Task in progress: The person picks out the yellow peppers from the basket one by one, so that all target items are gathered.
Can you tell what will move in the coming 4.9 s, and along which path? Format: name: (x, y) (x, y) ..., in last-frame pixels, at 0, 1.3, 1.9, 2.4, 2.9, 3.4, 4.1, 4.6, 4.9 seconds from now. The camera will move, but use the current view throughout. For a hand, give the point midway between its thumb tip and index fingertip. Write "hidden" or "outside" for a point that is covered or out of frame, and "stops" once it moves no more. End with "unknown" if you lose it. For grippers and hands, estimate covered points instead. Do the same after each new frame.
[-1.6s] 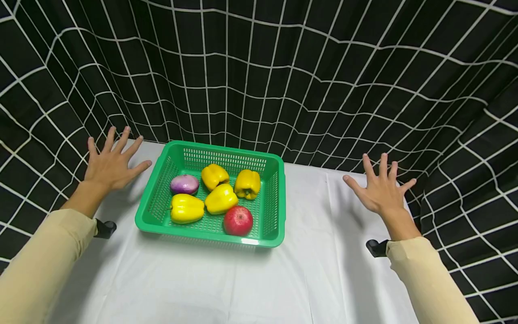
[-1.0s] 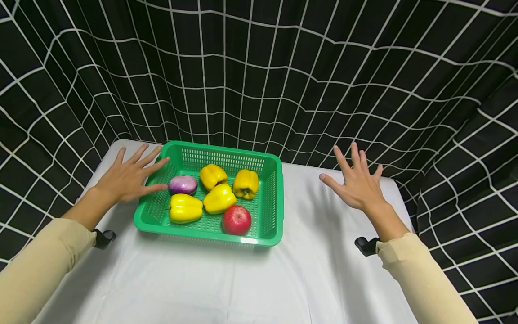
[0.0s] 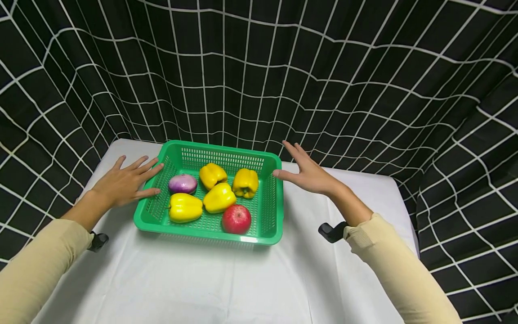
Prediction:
yellow bell pepper: (245, 184) (245, 184) (245, 183) (244, 183) (245, 182) (246, 173) (268, 158) (299, 157) (321, 169)
right hand: (288, 157) (256, 168) (256, 171) (256, 173) (257, 172) (258, 163) (278, 150) (307, 150) (325, 161)

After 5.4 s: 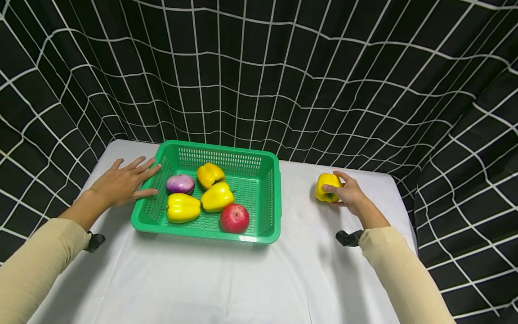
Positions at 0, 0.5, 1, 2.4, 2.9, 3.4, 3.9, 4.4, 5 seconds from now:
yellow bell pepper: (217, 197) (217, 197) (217, 197) (217, 197) (217, 197) (217, 197) (214, 199) (214, 198) (243, 183)
right hand: (333, 178) (338, 182) (338, 180) (263, 174) (242, 184) (236, 187) (231, 190) (232, 188) (257, 176)

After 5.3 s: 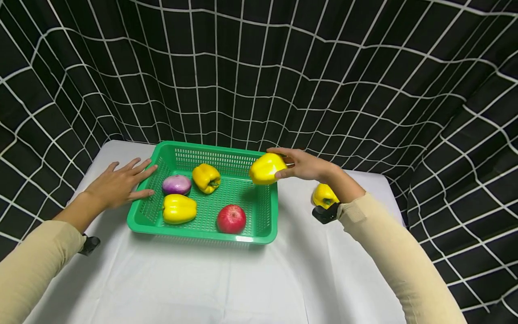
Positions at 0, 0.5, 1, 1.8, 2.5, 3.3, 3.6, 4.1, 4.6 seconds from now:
yellow bell pepper: (267, 169) (300, 161) (298, 178) (293, 187) stops
right hand: (280, 164) (310, 158) (310, 174) (308, 178) (303, 157) (242, 155) (231, 163) (226, 168) (224, 169)

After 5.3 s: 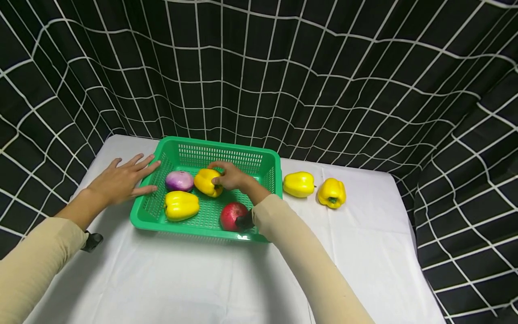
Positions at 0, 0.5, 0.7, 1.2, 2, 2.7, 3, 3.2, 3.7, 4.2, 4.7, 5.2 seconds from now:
yellow bell pepper: (209, 183) (215, 181) (219, 180) (243, 190) (296, 192) (323, 210) (327, 216) (329, 218) stops
right hand: (226, 173) (232, 172) (236, 173) (258, 182) (309, 183) (334, 200) (337, 205) (339, 207) (341, 208) (342, 207) (342, 181) (299, 164)

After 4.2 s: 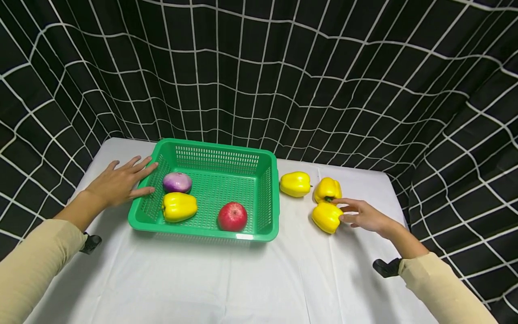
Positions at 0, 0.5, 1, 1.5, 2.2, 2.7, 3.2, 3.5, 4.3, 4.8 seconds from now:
right hand: (338, 205) (338, 180) (295, 164) (249, 175) (208, 192) (200, 196) (196, 199) stops

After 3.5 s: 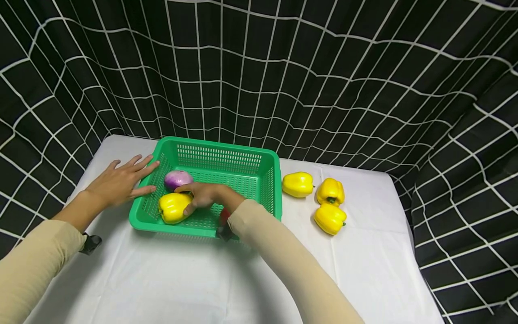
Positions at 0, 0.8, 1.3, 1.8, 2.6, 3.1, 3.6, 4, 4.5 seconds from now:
yellow bell pepper: (176, 208) (173, 211) (172, 210) (176, 209) (207, 210) (242, 213) (276, 201) (300, 199) (308, 199)
right hand: (198, 199) (198, 201) (196, 200) (198, 197) (227, 198) (258, 201) (292, 192) (315, 191) (320, 192)

